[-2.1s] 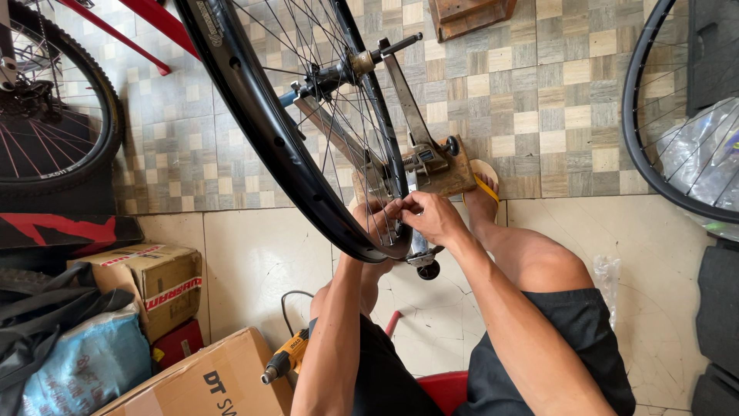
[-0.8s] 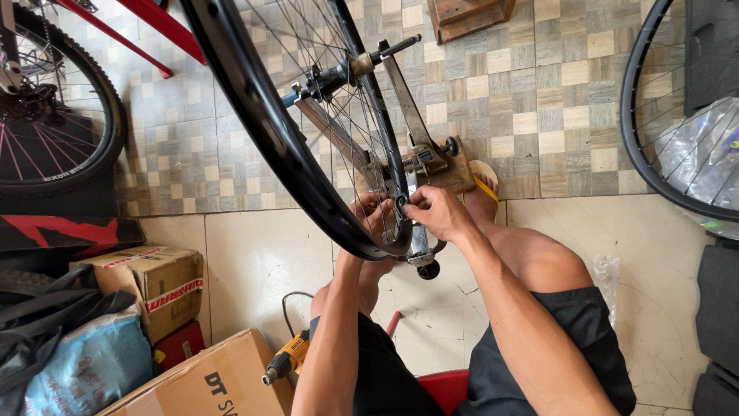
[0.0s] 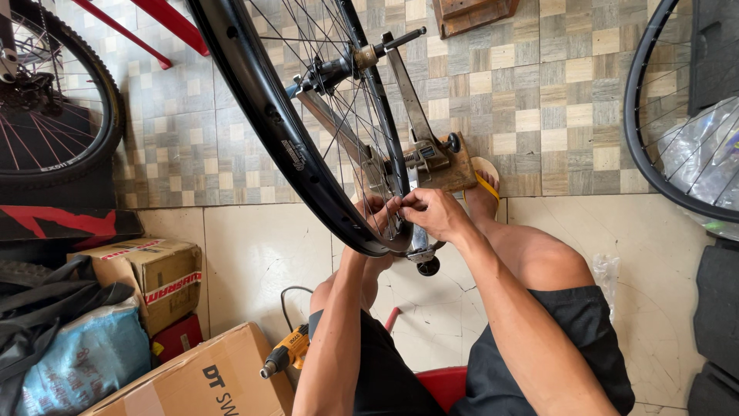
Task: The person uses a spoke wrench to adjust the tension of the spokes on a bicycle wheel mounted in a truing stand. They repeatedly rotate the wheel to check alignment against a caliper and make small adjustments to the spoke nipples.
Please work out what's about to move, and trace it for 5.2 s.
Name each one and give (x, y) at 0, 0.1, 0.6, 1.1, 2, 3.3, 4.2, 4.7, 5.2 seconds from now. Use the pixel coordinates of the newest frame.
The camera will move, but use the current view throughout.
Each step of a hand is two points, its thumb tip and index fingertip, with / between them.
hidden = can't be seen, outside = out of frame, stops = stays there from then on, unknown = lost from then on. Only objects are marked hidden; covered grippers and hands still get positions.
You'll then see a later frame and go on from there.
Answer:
left hand: (396, 199)/(387, 207) (398, 199)/(386, 209) (400, 196)/(388, 212) (382, 199)/(381, 203) (392, 200)/(381, 209) (387, 196)/(386, 196) (364, 188)/(374, 203) (395, 191)/(391, 188) (399, 193)/(384, 209)

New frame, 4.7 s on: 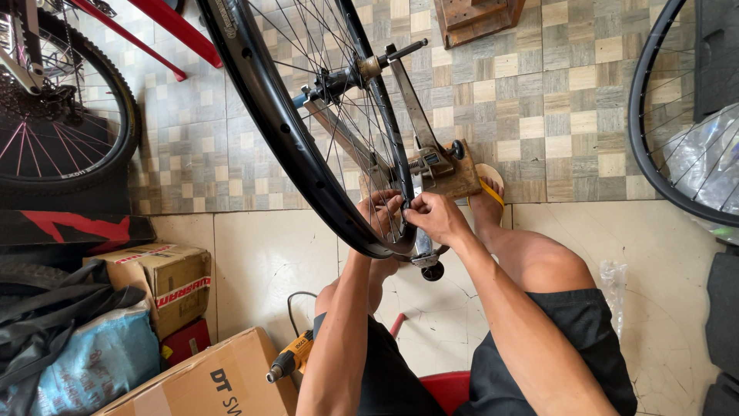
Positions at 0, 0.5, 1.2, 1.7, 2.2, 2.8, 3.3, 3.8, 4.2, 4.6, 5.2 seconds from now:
black spoked bicycle wheel: (341, 81) (336, 85) (334, 79) (340, 88) (351, 112) (350, 99) (355, 110) (349, 100) (350, 104) stops
small ring-shaped spoke wrench: (405, 208) (410, 207) (417, 190) (455, 212) (443, 215) stops
left hand: (399, 197)/(396, 194) (403, 199)/(389, 214) (389, 206)/(394, 197) (336, 195)/(349, 192) (352, 192)/(334, 173) (382, 216)/(356, 211) (369, 199)/(330, 196) (386, 220)/(351, 215) (376, 214)/(345, 210) (377, 211)/(336, 202) (383, 215)/(342, 207)
right hand: (406, 213)/(412, 213) (405, 213)/(406, 210) (420, 198)/(424, 195) (459, 220)/(465, 215) (449, 226)/(456, 218) stops

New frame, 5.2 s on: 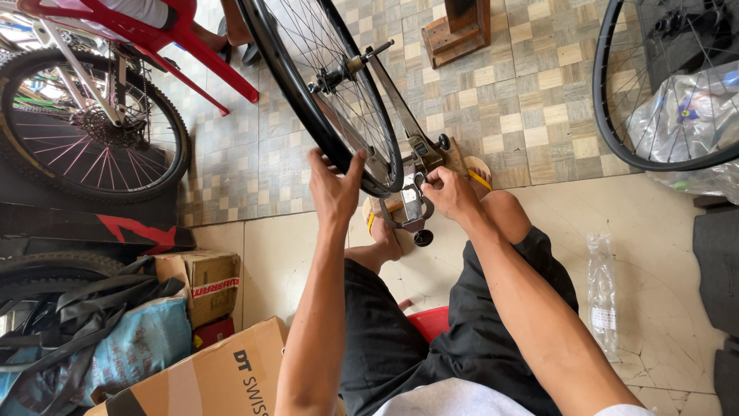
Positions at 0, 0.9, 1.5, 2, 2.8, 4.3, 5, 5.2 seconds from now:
left hand: (361, 153)/(334, 154) (345, 144)/(319, 144) (348, 145)/(326, 147) (354, 150)/(325, 149) (345, 143)/(315, 140) (357, 158)/(327, 150) (359, 163)/(327, 153) (378, 189)/(347, 177)

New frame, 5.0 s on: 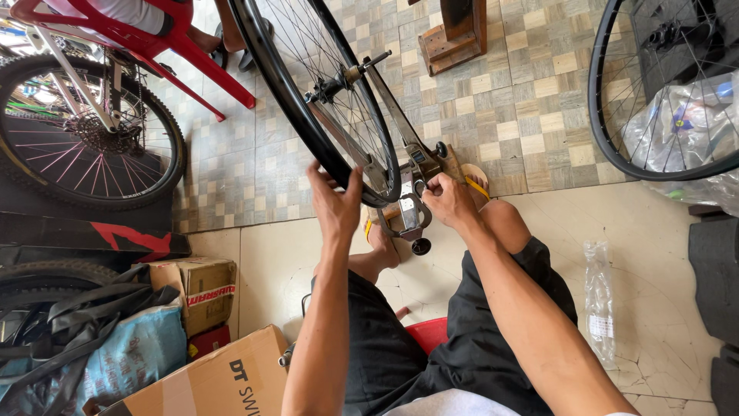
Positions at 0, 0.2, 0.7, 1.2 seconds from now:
black spoked bicycle wheel: (333, 87) (331, 87) (331, 81) (334, 103)
small ring-shaped spoke wrench: (421, 187) (424, 189) (442, 183) hidden
left hand: (359, 169)/(328, 159) (378, 194)/(347, 183) (332, 190)/(339, 171) (344, 187)/(366, 190)
right hand: (426, 192)/(431, 191) (429, 190)/(435, 185) (446, 170)/(446, 183) (440, 217)/(440, 222)

